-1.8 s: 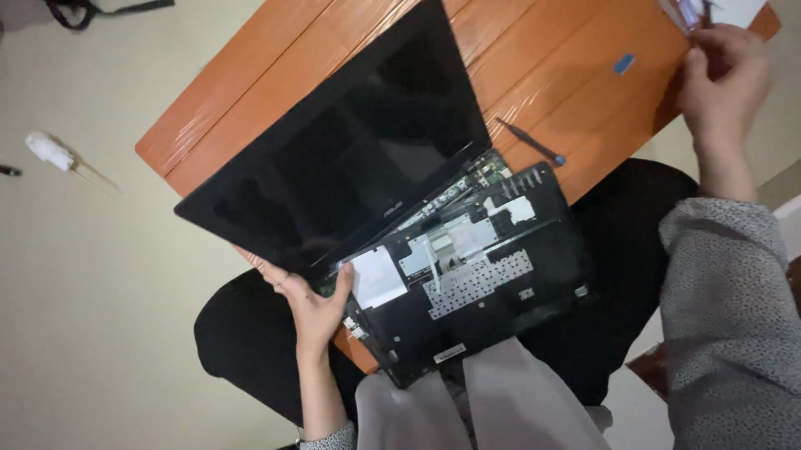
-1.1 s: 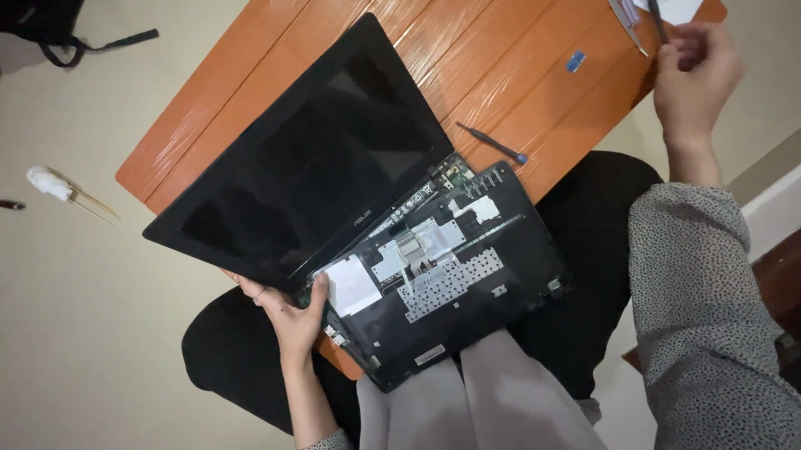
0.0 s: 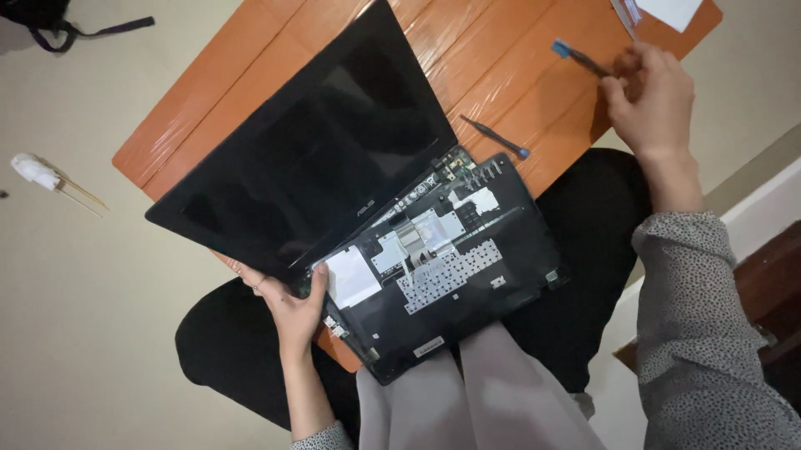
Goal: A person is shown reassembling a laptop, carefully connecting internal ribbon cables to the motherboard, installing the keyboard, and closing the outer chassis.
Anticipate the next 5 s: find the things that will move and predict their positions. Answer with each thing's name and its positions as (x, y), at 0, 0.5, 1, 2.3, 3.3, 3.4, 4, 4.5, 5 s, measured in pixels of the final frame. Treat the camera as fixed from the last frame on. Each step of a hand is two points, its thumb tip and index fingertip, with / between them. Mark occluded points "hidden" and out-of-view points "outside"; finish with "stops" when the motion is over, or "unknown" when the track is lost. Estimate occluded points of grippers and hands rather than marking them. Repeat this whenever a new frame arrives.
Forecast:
black ASUS laptop: (350, 206) (355, 204) (356, 206) (364, 204) stops
black keyboard top panel: (441, 266) (441, 264) (439, 267) (432, 264) (427, 264) (428, 265) (424, 265) (423, 265) (417, 267)
black screwdriver with yellow cap: (591, 64) (537, 113) stops
larger purple-handled screwdriver: hidden hidden hidden hidden (472, 215) (471, 217) (463, 218) (455, 214) (454, 212)
smaller purple-handled screwdriver: hidden hidden outside (577, 24) (564, 30) stops
right hand: (616, 81)/(629, 48) (642, 7)/(646, 8) outside (593, 23)/(591, 22) (481, 222)/(477, 214) (474, 222)/(457, 207) (469, 226)/(448, 213) (468, 219)/(442, 205) (461, 218)/(443, 204)

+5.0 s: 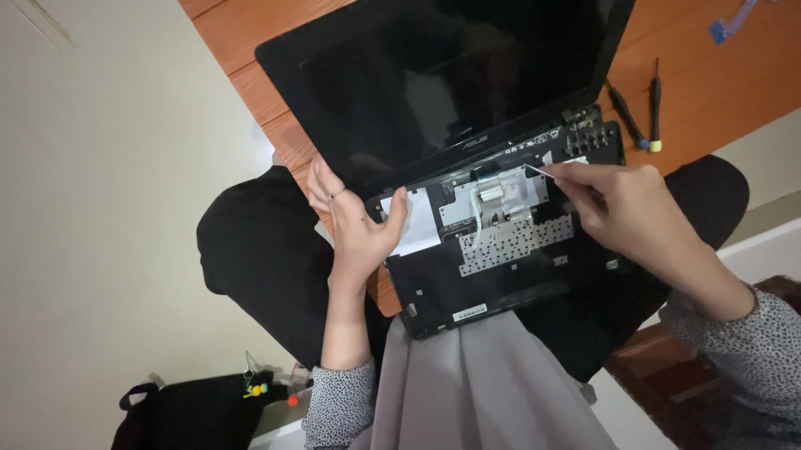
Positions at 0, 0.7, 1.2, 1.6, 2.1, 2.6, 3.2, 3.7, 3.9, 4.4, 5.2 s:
larger purple-handled screwdriver: (563, 180) (557, 180) (556, 177) (555, 169) (590, 180) (569, 159) hidden hidden hidden (722, 114) (719, 86)
left hand: (400, 192)/(324, 157) (402, 193)/(331, 151) (402, 191)/(340, 153) (401, 190)/(326, 151) (403, 191)/(332, 150) (404, 188)/(330, 148) (403, 190)/(339, 147) (407, 189)/(347, 144) (409, 188)/(344, 148) (399, 184)/(305, 156) (463, 248)/(456, 230)
right hand: (570, 189)/(552, 168) (566, 183)/(557, 173) (589, 192)/(556, 159) (582, 177)/(564, 149) (555, 176)/(555, 195) (547, 154)/(548, 180) (561, 155)/(551, 162) (545, 164)/(565, 180) (562, 172)/(564, 167) (720, 145)/(721, 104) (567, 161)/(565, 135)

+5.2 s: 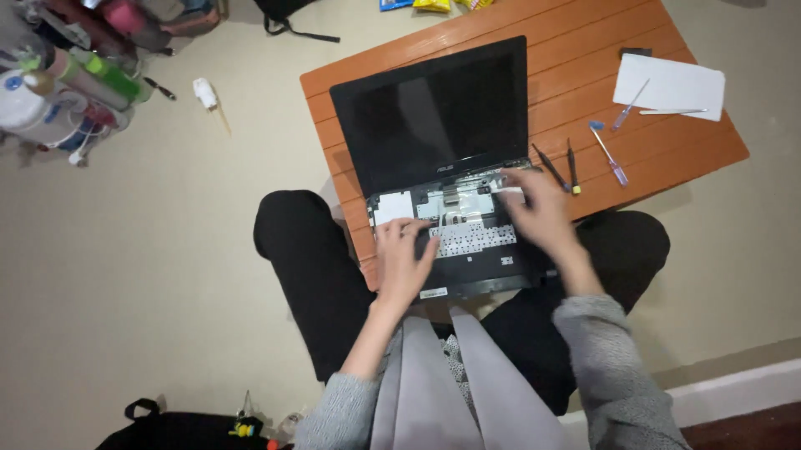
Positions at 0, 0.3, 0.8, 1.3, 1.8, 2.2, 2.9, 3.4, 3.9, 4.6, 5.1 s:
left hand: (434, 239)/(430, 225) (437, 231)/(435, 231) (435, 234)/(435, 234) (431, 231)/(433, 232) (426, 227)/(427, 227) (427, 227)/(427, 226) (428, 229)/(430, 233) (430, 232)/(431, 232) (430, 229)/(430, 225) (383, 268)/(359, 238) (405, 285)/(373, 252)
right hand: (509, 190)/(506, 172) (442, 198)/(439, 180) (464, 244)/(455, 231) (470, 243)/(457, 233) (466, 217)/(458, 214) (467, 190)/(460, 189) (468, 212)/(462, 215) (472, 222)/(467, 224) (489, 236)/(468, 240) (545, 237)/(560, 210) (530, 253)/(548, 216)

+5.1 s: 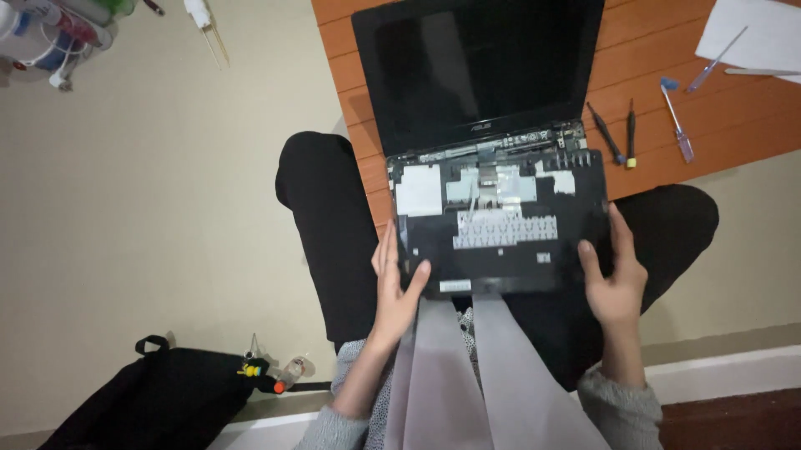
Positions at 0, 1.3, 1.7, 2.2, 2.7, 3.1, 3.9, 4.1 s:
black keyboard top panel: (501, 225) (503, 273) (503, 273) (585, 182) (534, 210) (538, 204) (516, 213) (512, 211)
left hand: (429, 264)/(395, 222) (388, 277)/(393, 263) (382, 278)/(392, 262) (380, 274)/(391, 259) (382, 279)/(392, 263) (390, 284)/(407, 271) stops
right hand: (582, 243)/(612, 201) (615, 395)/(596, 293) (613, 337)/(592, 299) (737, 187)/(729, 184) (656, 144)/(647, 150) (645, 135)/(637, 144) (618, 137)/(609, 142) (610, 131)/(599, 136)

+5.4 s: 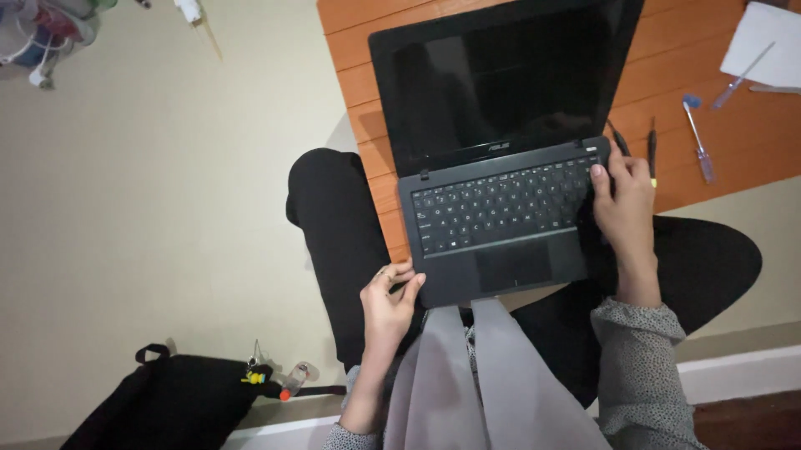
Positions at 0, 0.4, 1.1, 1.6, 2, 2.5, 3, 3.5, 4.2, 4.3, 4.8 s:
black ASUS laptop: (498, 148) (498, 148) (491, 150) (492, 144) (491, 141) (492, 141) (477, 146) (499, 121) (509, 138) (512, 144) (501, 119)
black keyboard top panel: (503, 222) (503, 226) (501, 224) (511, 216) (516, 205) (512, 208) (490, 219) (510, 201) (512, 182) (512, 182) (496, 190)
left hand: (422, 280)/(414, 267) (424, 278)/(412, 262) (465, 209)/(447, 169) (465, 201)/(450, 164) (470, 198)/(449, 158) (462, 191)/(450, 158) (400, 172)/(399, 189) (406, 153)/(398, 151) (403, 134)/(397, 118) (399, 136)/(394, 122) (386, 134)/(389, 131)
right hand: (599, 170)/(608, 145) (594, 173)/(607, 148) (585, 173)/(604, 149) (585, 167)/(603, 131) (579, 159)/(602, 122) (577, 157)/(595, 123) (586, 143)/(575, 156) (635, 125)/(620, 127) (663, 115)/(644, 112) (659, 122)/(639, 125) (600, 163)/(618, 127)

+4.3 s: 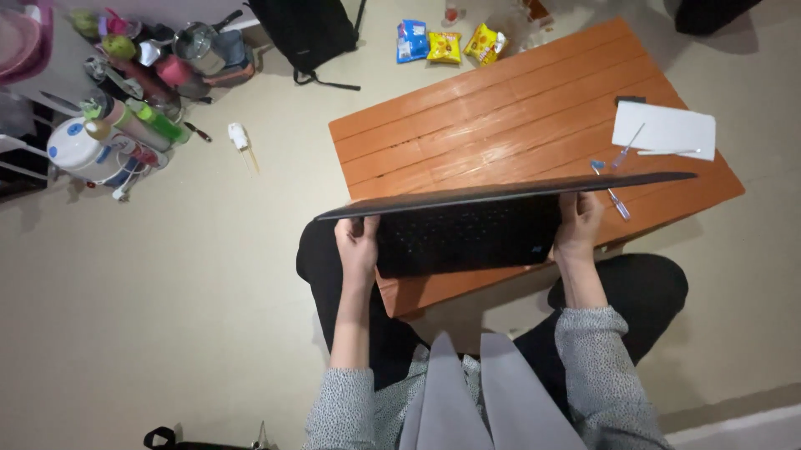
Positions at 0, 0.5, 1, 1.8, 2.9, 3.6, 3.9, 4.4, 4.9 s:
black ASUS laptop: (468, 212) (458, 195) (452, 199) (457, 223) (450, 231) (455, 223) (455, 221) (463, 244) (449, 312)
black keyboard top panel: (466, 240) (457, 247) (456, 262) (477, 284) (467, 292) (474, 283) (473, 282) (476, 295) hidden
left hand: (376, 212)/(372, 203) (364, 211)/(367, 209) (375, 211)/(371, 214) (400, 253)/(385, 251) (401, 352)/(393, 339) (397, 249)/(377, 257) (391, 249)/(378, 252) (383, 273)/(368, 271) (357, 270)/(350, 258)
right hand: (565, 186)/(554, 190) (540, 222)/(548, 193) (537, 290)/(535, 275) (569, 296)/(558, 291) (547, 329)/(545, 316) (536, 218)/(534, 229) (534, 215)/(534, 218) (557, 237)/(556, 249) (556, 239)/(549, 243)

